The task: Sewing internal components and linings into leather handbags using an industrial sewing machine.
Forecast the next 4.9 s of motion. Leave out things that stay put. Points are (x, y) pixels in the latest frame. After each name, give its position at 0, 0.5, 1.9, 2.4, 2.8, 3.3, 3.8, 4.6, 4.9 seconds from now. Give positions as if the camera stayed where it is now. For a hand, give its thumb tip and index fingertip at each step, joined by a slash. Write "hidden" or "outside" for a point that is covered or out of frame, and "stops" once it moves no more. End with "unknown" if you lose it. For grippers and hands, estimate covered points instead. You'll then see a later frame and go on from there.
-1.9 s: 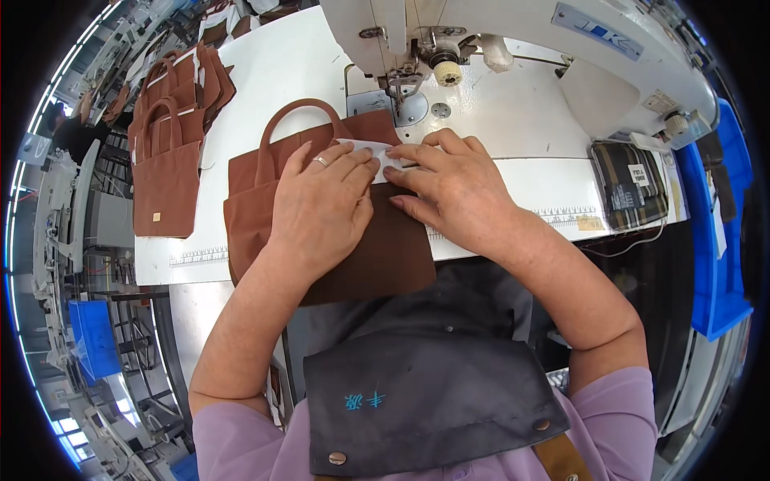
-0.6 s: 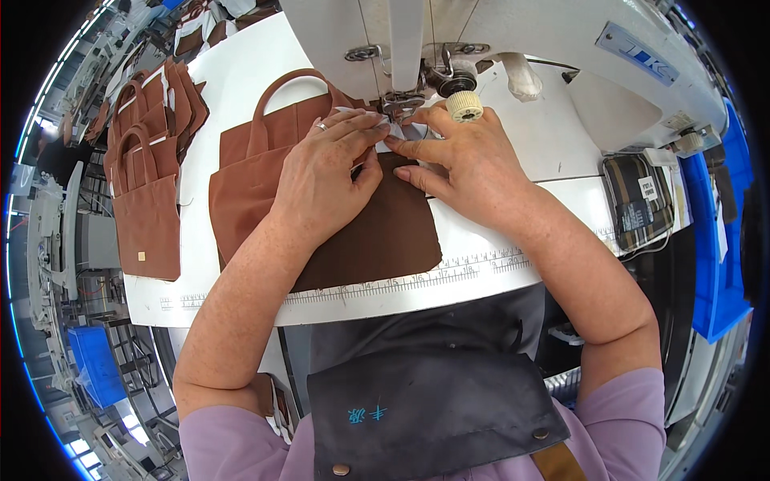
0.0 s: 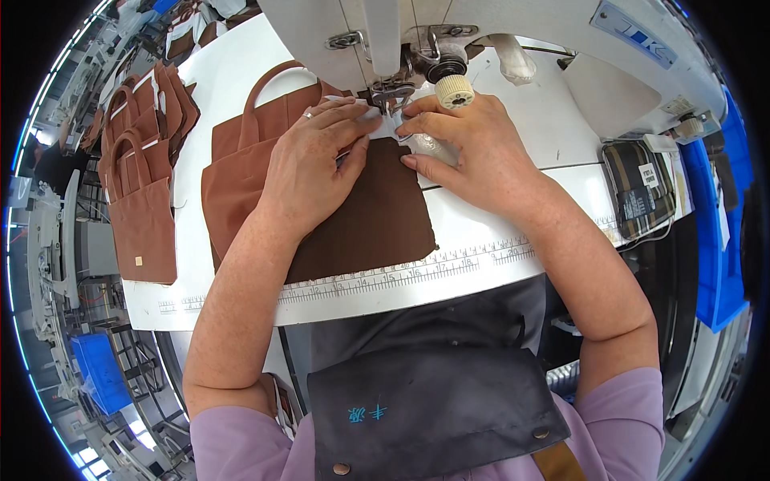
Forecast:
brown handbag with white lining: (319, 190) (320, 185) (322, 185) (316, 184) (315, 171) (315, 168) (313, 158) (301, 118) (290, 107)
left hand: (361, 142)/(373, 120) (373, 148)/(371, 138) (371, 146)/(368, 142) (374, 140)/(372, 136) (372, 123)/(366, 119) (372, 118)/(365, 115) (364, 116)/(360, 112) (341, 103)/(349, 86) (358, 144)/(372, 120)
right hand: (411, 160)/(408, 133) (408, 155)/(403, 143) (405, 160)/(401, 145) (407, 158)/(404, 144) (406, 149)/(403, 129) (405, 144)/(403, 121) (411, 140)/(409, 113) (413, 143)/(400, 126) (415, 143)/(401, 127)

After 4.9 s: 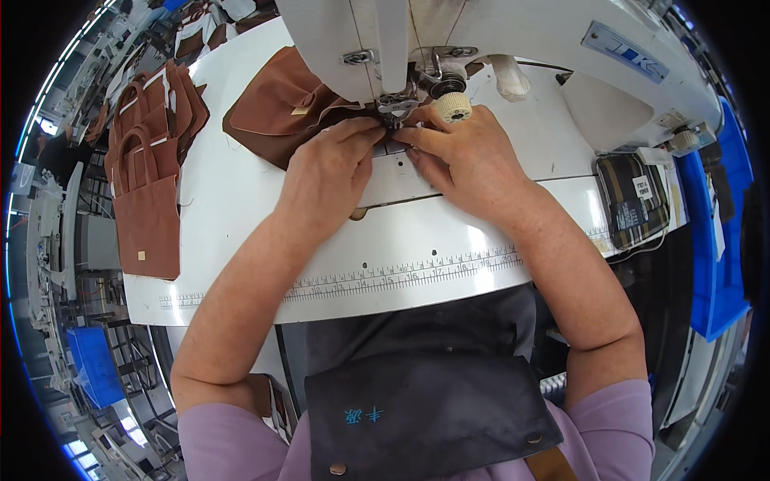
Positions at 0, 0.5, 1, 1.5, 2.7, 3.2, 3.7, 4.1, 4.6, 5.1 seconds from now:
brown handbag with white lining: (301, 114) (303, 109) (295, 107) (262, 128) (277, 230) (292, 281) (298, 297) (317, 294) (342, 320) (344, 345)
left hand: (364, 152)/(378, 130) (352, 154)/(386, 134) (350, 149)/(382, 130) (325, 151)/(346, 126) (252, 291)/(255, 286) (259, 311)/(296, 322) (374, 354)/(346, 355) (273, 209)/(272, 185) (322, 263)/(309, 253) (347, 311)/(337, 294)
right hand: (418, 154)/(405, 138) (421, 154)/(410, 140) (466, 76)/(445, 90) (396, 103)/(403, 126) (401, 134)/(409, 137) (367, 247)/(352, 199) (402, 257)/(380, 217) (406, 265)/(384, 222) (443, 244)/(430, 207) (366, 315)/(383, 301)

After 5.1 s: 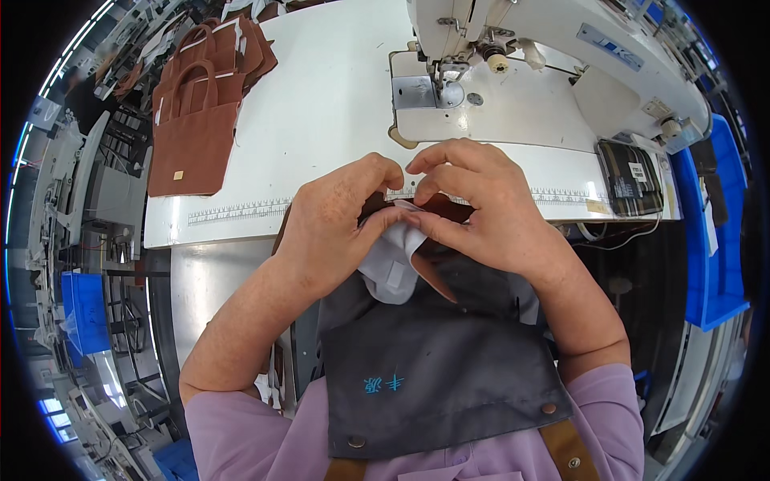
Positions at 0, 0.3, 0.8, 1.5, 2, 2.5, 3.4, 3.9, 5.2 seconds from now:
brown handbag with white lining: (391, 243) (378, 248) (364, 247) (362, 246) (366, 245) (438, 214) (443, 182) (443, 182) (436, 182)
left hand: (398, 213)/(394, 192) (381, 223)/(373, 208) (352, 232)/(336, 225) (348, 233)/(333, 232) (353, 228)/(333, 205) (434, 135)/(431, 111) (422, 132)/(445, 111) (427, 131)/(436, 111) (424, 125)/(435, 105)
right hand: (417, 214)/(434, 200) (406, 220)/(409, 212) (388, 221)/(392, 216) (383, 226)/(392, 222) (389, 222)/(395, 216) (472, 133)/(471, 130) (470, 108)/(477, 107) stops

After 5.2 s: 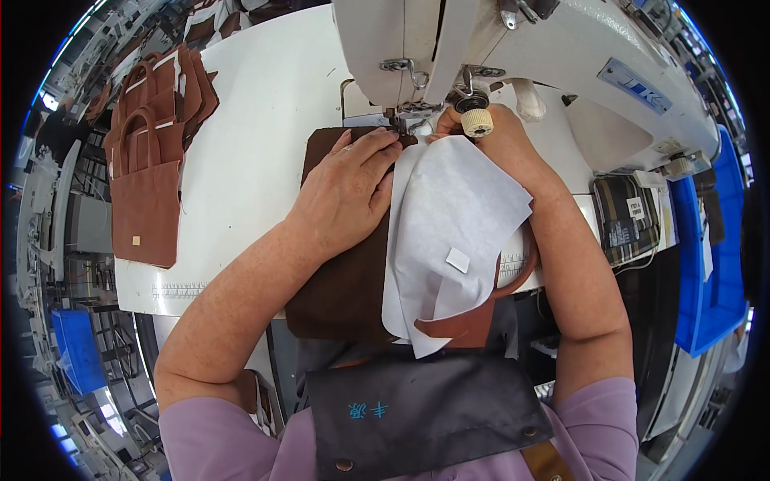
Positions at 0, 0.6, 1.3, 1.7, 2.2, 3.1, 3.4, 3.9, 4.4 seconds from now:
brown handbag with white lining: (403, 238) (396, 232) (331, 187) (321, 180) (322, 178) (321, 169) (322, 171) (322, 173) (320, 166)
left hand: (385, 174)/(398, 147) (383, 167)/(396, 143) (332, 124)/(348, 98) (395, 206)/(394, 160) (398, 207)/(396, 160) (375, 176)/(370, 128) (377, 176)/(389, 151) (385, 165)/(389, 152) (382, 164)/(391, 150)
right hand: (445, 140)/(450, 137) (434, 140)/(437, 122) (409, 163)/(425, 164) (412, 169)/(421, 157) (414, 171)/(420, 156) (423, 168)/(418, 158) (426, 168)/(417, 157) (430, 160)/(419, 150) (431, 161)/(418, 152)

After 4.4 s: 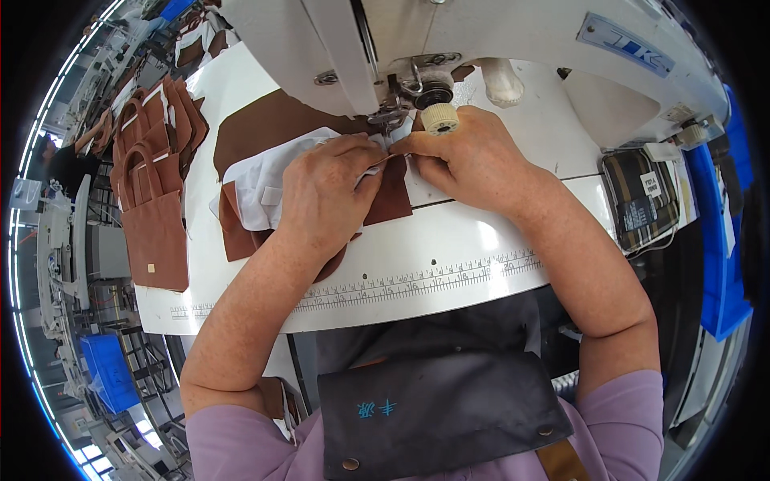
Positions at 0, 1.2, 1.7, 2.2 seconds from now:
left hand: (370, 168)/(378, 153) (374, 152)/(378, 147) (374, 154)/(378, 143) (377, 160)/(380, 153)
right hand: (421, 159)/(407, 151) (448, 86)/(433, 94) (446, 73)/(437, 103) (438, 74)/(434, 108)

